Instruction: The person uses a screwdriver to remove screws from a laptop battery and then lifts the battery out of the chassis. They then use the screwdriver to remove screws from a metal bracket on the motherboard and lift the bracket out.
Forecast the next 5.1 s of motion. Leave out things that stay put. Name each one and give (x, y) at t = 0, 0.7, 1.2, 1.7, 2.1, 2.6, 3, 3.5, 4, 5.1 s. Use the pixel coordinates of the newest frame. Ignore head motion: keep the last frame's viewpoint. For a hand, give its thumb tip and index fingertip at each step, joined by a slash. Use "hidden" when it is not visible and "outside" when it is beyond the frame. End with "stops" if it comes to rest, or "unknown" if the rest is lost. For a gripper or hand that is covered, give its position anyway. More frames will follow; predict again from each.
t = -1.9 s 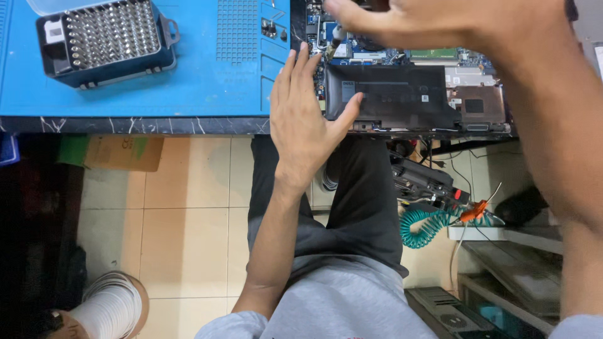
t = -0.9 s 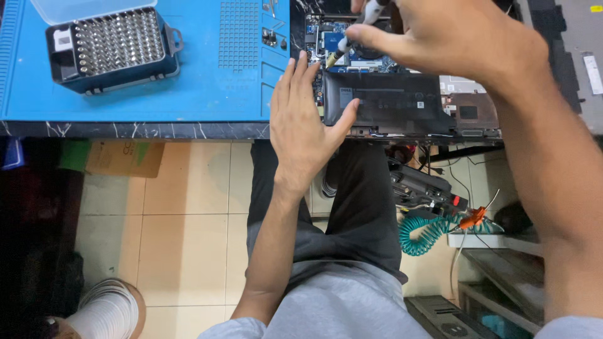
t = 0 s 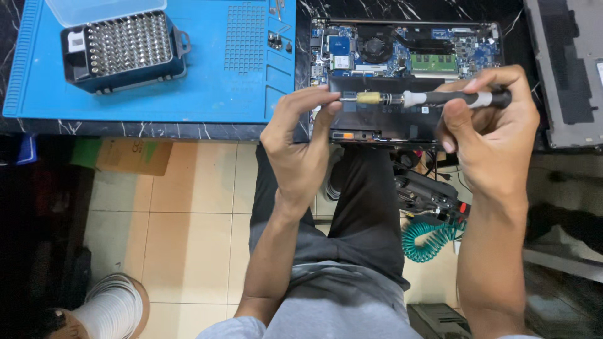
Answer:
grey and black precision screwdriver: (424, 98) (426, 112) hidden hidden hidden hidden hidden (383, 2) stops
flat black laptop battery: (388, 110) (388, 110) (388, 110) (388, 110) (391, 106) (393, 103) (402, 107) (447, 119) (461, 145) (525, 129)
left hand: (337, 103)/(335, 97) (342, 113)/(345, 102) (359, 107)/(350, 83) (364, 120)/(349, 95) (361, 124)/(336, 102) (358, 124)/(335, 101) (361, 119)/(333, 89) (403, 121)/(400, 104) (418, 126)/(428, 130) (496, 110)/(482, 98)
right hand: (454, 100)/(474, 91) (437, 121)/(464, 114) unknown

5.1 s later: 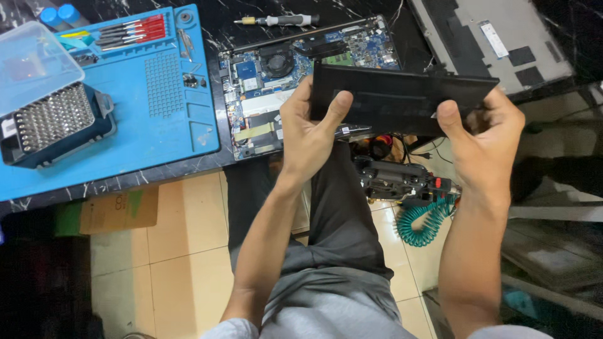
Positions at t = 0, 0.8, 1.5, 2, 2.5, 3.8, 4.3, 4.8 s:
grey and black precision screwdriver: (278, 20) (278, 20) (278, 20) (278, 20) (278, 20) hidden hidden (380, 13)
flat black laptop battery: (398, 101) (443, 90) (465, 103) (563, 40) (565, 42) hidden hidden hidden
left hand: (347, 93)/(345, 85) (412, 67)/(407, 67) (437, 74)/(425, 54) (457, 94)/(449, 58) (481, 123)/(477, 79) (264, 97)/(267, 80) (208, 101)/(213, 75) (224, 98)/(221, 74)
right hand: (445, 103)/(450, 100) (482, 93)/(481, 87) (505, 109)/(503, 104) (580, 23)/outside (558, 18)/outside unknown

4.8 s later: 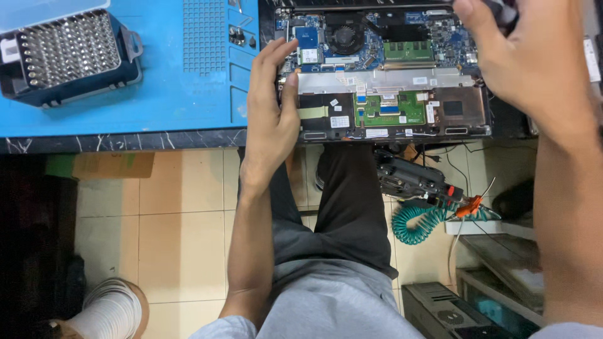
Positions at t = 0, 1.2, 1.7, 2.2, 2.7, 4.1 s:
grey and black precision screwdriver: (492, 8) (395, 74) (380, 78) (376, 82) (361, 65) (324, 3)
left hand: (293, 74)/(295, 44) (279, 90)/(283, 61) (273, 104)/(291, 101) (264, 109)/(288, 114) (253, 97)/(279, 78) (274, 80)/(277, 50)
right hand: (468, 4)/(480, 15) (399, 70)/(425, 64) (387, 72)/(410, 68) (383, 76)/(407, 71) (375, 66)/(400, 49) (348, 14)/outside

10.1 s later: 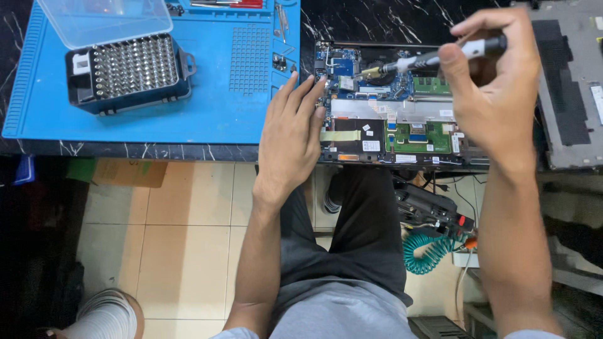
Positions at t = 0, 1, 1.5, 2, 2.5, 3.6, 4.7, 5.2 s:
grey and black precision screwdriver: (429, 60) (453, 130) (491, 152) (481, 151) (478, 154) (467, 119) (425, 123) (410, 121)
small silver metal bracket: hidden (386, 120) (391, 139) (390, 150) (389, 153) (410, 157) (392, 146) (379, 150)
left hand: (321, 109)/(323, 81) (374, 125)/(376, 114) (380, 142)/(380, 133) (384, 153)/(380, 144) (384, 156)/(380, 148) (402, 156)/(399, 153) (389, 151)/(391, 142) (379, 157)/(377, 144)
right hand: (444, 46)/(462, 30) (497, 131)/(498, 131) (551, 161)/(546, 161) (541, 161)/(537, 162) (536, 163)/(533, 163) (443, 155)/(433, 130) (397, 139)/(397, 137) (383, 141)/(383, 142)

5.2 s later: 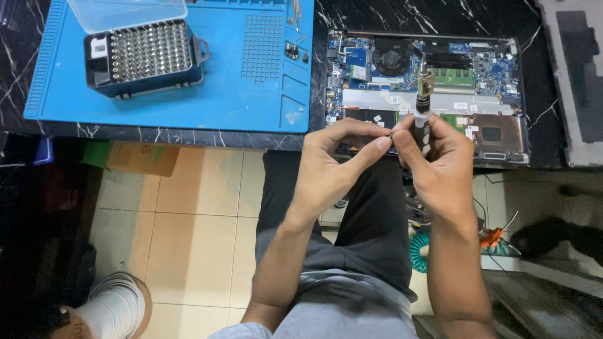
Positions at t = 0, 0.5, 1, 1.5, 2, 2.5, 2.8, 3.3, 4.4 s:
grey and black precision screwdriver: (423, 108) (426, 109) (437, 112) (414, 103) (365, 91) (364, 83) (375, 83) (391, 97) (375, 138)
small silver metal bracket: (391, 135) (386, 145) (392, 148) (378, 131) (315, 116) (266, 104) (266, 106) stops
left hand: (390, 143)/(389, 131) (383, 148)/(379, 134) (393, 156)/(386, 139) (375, 137)/(369, 126) (255, 110)/(258, 106) (262, 111)/(264, 105) (272, 108)/(271, 105) (342, 126)/(342, 119) (358, 129)/(355, 134)
right hand: (395, 129)/(395, 130) (397, 129)/(393, 133) (407, 134)/(401, 136) (386, 123)/(380, 124) (347, 114)/(343, 109) (343, 108)/(341, 103) (354, 109)/(351, 103) (392, 119)/(380, 107) (380, 158)/(380, 136)

